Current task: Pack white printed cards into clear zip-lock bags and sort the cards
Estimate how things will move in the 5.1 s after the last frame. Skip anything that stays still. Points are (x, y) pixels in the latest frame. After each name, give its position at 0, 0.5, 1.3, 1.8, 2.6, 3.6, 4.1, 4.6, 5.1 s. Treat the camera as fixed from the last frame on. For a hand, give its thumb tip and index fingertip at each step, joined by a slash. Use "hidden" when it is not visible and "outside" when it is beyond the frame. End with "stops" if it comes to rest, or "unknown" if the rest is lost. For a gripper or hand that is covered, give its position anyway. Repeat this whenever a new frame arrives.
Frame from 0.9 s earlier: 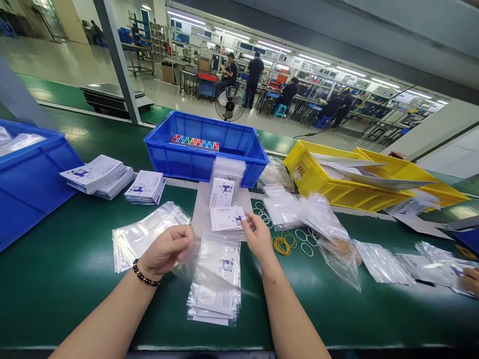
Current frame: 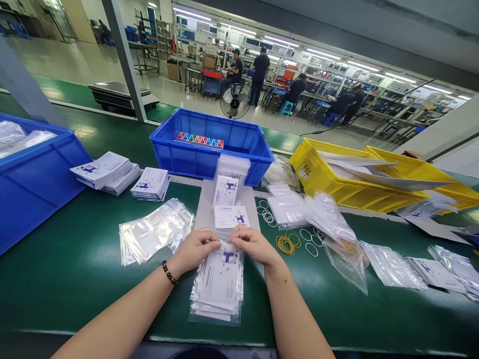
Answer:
white printed card: (223, 267) (219, 281) (222, 275) stops
clear zip-lock bag: hidden hidden (160, 231) (191, 242) (209, 267) (210, 280) (214, 283) (216, 280) (218, 279)
left hand: (221, 241)/(220, 249) (221, 240)/(215, 244) (188, 219)/(182, 217) (200, 230)/(205, 237) (215, 230)/(210, 243) (208, 245)/(203, 249) (215, 251)/(211, 255) (217, 252)/(216, 257) (218, 252)/(217, 258)
right hand: (230, 239)/(230, 245) (226, 245)/(224, 239) (231, 231)/(230, 231) (227, 227)/(225, 223) (215, 239)/(211, 241) (222, 252)/(231, 262) (247, 217)/(251, 209) (258, 217)/(258, 210) (258, 212)/(261, 207)

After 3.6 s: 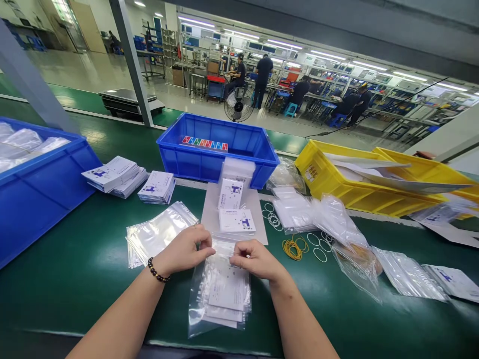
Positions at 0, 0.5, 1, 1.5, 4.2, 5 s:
clear zip-lock bag: (216, 285) (219, 288) (221, 285) (223, 284) (225, 270) (229, 280)
white printed card: (237, 219) (241, 218) (242, 219) (243, 215) (228, 275) (233, 285)
left hand: (213, 249)/(209, 253) (220, 255)/(216, 259) (222, 256)/(221, 262) (224, 256)/(222, 262) unknown
right hand: (227, 257)/(237, 267) (252, 220)/(256, 213) (263, 220)/(263, 214) (263, 216)/(266, 211) (229, 244)/(232, 245) (230, 245)/(229, 248)

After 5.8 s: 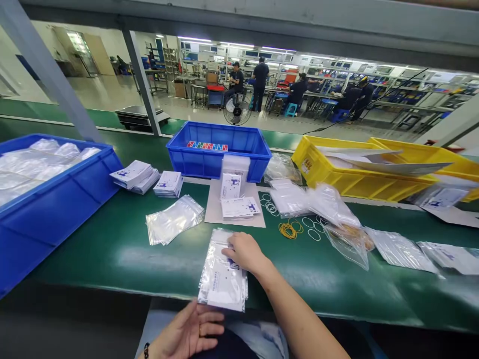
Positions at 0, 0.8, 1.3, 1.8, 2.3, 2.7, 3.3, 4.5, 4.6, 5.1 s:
stack of bagged cards: (224, 271) (223, 298) (231, 252) (242, 249) (244, 254) (246, 198) (234, 181) (236, 175) stops
left hand: (200, 299)/(218, 312) (218, 311)/(217, 307) (225, 262)/(225, 247) (227, 250)/(223, 227) (237, 249)/(235, 246) (237, 191)/(237, 186) (231, 164)/(230, 162) unknown
right hand: (224, 250)/(230, 252) (242, 266)/(253, 246) (240, 262)/(238, 248) (254, 260)/(267, 226) (240, 265)/(238, 251) (242, 215)/(241, 213) (235, 190)/(234, 186) (239, 170)/(248, 159) (242, 165)/(248, 157) (261, 172)/(265, 170)

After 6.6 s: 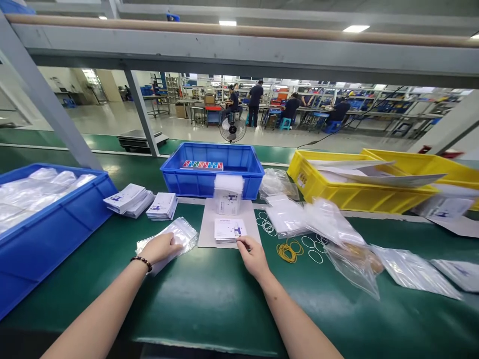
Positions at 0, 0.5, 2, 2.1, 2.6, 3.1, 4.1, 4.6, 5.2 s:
clear zip-lock bag: (169, 242) (184, 256) (210, 282) (214, 289) (217, 296) (219, 292) (227, 283) stops
white printed card: (230, 228) (230, 228) (230, 228) (230, 228) (233, 227) (236, 234) (227, 283) (232, 284) (230, 285)
left hand: (179, 242)/(173, 247) (198, 253)/(195, 260) (221, 251)/(223, 253) (221, 257)/(219, 260) (223, 265)/(219, 269) (225, 260)/(224, 265) (229, 252)/(221, 260) (226, 253)/(221, 258) (181, 237)/(175, 244)
right hand: (238, 240)/(233, 241) (226, 245)/(221, 249) (230, 258)/(227, 263) (231, 263)/(235, 270) (242, 234)/(244, 228) (251, 229)/(253, 224) (230, 254)/(234, 257) (225, 261)/(227, 261) (231, 247)/(231, 253)

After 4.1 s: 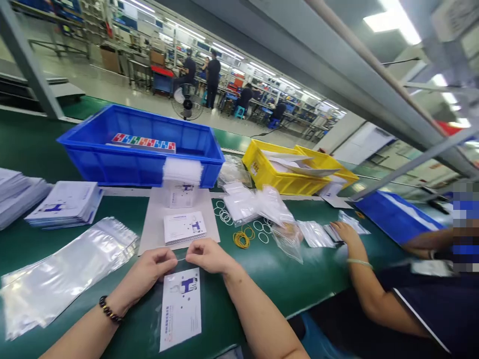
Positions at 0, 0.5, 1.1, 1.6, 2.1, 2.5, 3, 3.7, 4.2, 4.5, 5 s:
clear zip-lock bag: (180, 303) (185, 301) (181, 307) (173, 315) (173, 315) (173, 315) (173, 315) (173, 315) (173, 315) (173, 315) hidden
white printed card: (181, 306) (188, 305) (186, 313) (168, 326) stops
clear zip-lock bag: hidden hidden (87, 262) (157, 294) (155, 282) (159, 284) (161, 308) (166, 309) (140, 321) (148, 315) (158, 303)
white printed card: (185, 225) (185, 225) (185, 225) (185, 225) (185, 225) (185, 225) (185, 225) (185, 225) (194, 225) (177, 274) (169, 305)
left hand: (183, 258)/(173, 268) (180, 259)/(172, 264) (108, 249)/(97, 261) (183, 252)/(175, 267) (180, 249)/(171, 266) (175, 246)/(162, 263) (167, 260)/(159, 269) (173, 252)/(172, 237) (173, 264)/(173, 269) (177, 259)/(175, 266) (176, 254)/(171, 262)
right hand: (185, 258)/(189, 260) (178, 266)/(181, 267) (186, 249)/(186, 257) (181, 254)/(170, 249) (180, 254)/(179, 264) (174, 255)/(174, 250) (186, 253)/(194, 259) (198, 228)/(203, 229) (210, 218)/(211, 221) (191, 242)/(191, 246) (182, 260)/(182, 251)

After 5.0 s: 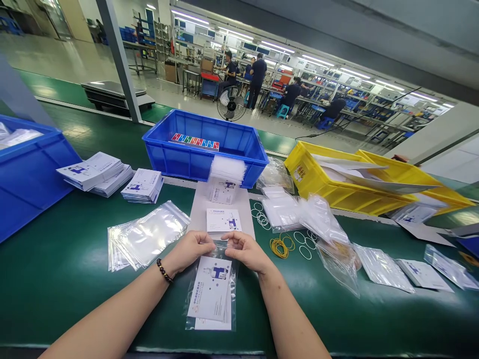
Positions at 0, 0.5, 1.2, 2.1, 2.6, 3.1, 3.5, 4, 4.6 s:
clear zip-lock bag: (210, 282) (208, 287) (206, 296) (206, 296) (206, 296) hidden hidden hidden hidden
white printed card: (210, 288) (208, 293) (207, 299) (207, 299) (207, 299) (207, 299) (207, 299) (207, 299) hidden
clear zip-lock bag: hidden hidden (166, 236) (188, 248) (204, 272) (209, 285) (209, 285) (207, 286) (211, 285)
white printed card: (224, 219) (224, 219) (224, 219) (224, 219) (224, 219) (222, 219) (231, 218) (221, 260) (213, 291)
left hand: (218, 245)/(212, 250) (219, 250)/(214, 257) (184, 225)/(189, 223) (219, 242)/(212, 254) (209, 231)/(209, 241) (215, 246)/(212, 228) (213, 246)/(214, 240) (218, 247)/(216, 254) (218, 246)/(213, 251)
right hand: (223, 251)/(222, 243) (219, 249)/(221, 255) (220, 239)/(219, 244) (221, 242)/(220, 253) (220, 244)/(212, 248) (234, 232)/(233, 235) (244, 219)/(246, 225) (233, 234)/(233, 237) (221, 251)/(223, 249)

